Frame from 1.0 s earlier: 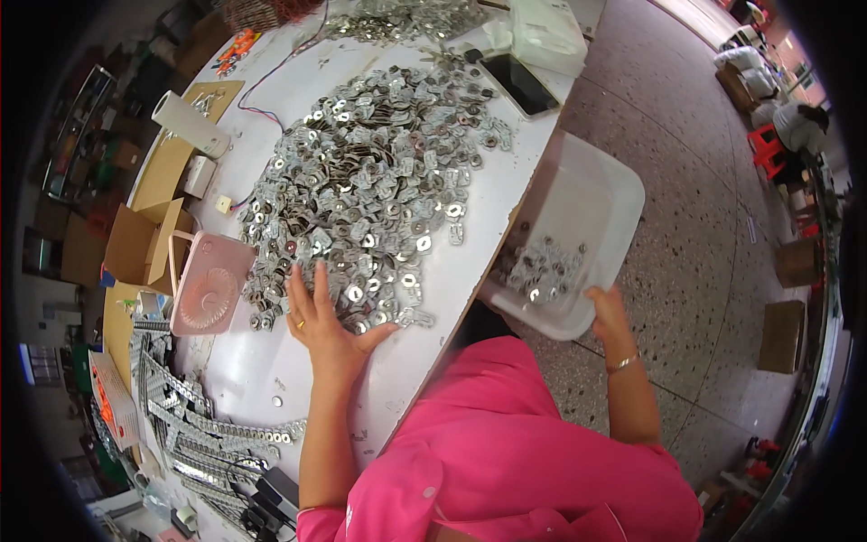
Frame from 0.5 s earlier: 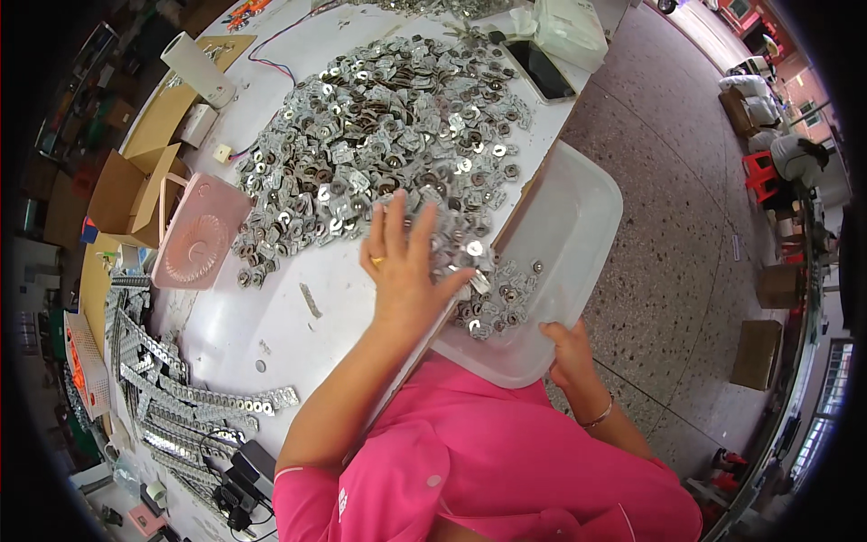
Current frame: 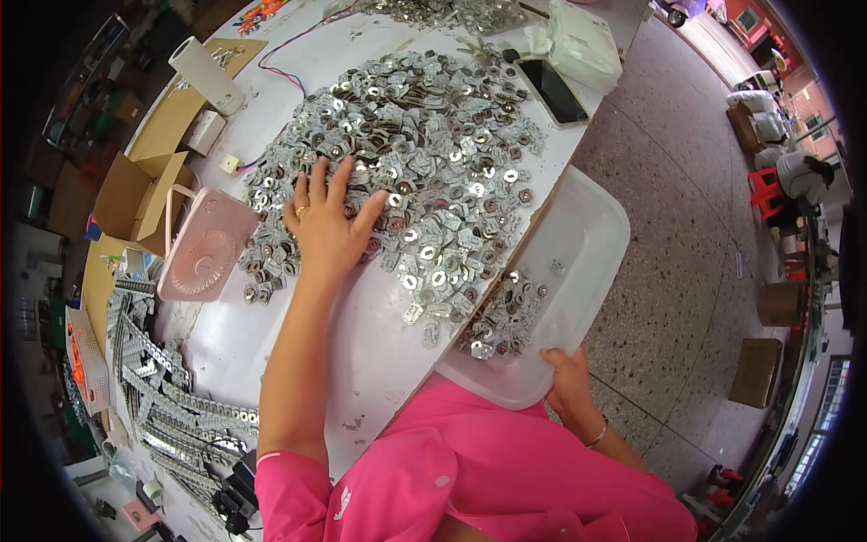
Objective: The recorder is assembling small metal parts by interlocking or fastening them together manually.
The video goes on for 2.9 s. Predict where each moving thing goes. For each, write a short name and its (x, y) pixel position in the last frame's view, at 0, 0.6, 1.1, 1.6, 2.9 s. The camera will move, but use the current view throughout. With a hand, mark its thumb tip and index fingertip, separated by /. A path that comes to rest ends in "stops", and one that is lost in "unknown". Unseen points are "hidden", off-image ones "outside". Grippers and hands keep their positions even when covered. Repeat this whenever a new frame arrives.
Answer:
pile of small silver metal parts: (404, 176) (435, 177) (423, 160) (438, 171) (447, 178)
left hand: (377, 198)/(347, 161) (495, 287)/(475, 215) (523, 353)/(532, 268) (458, 145)/(454, 124) (482, 204)/(465, 134)

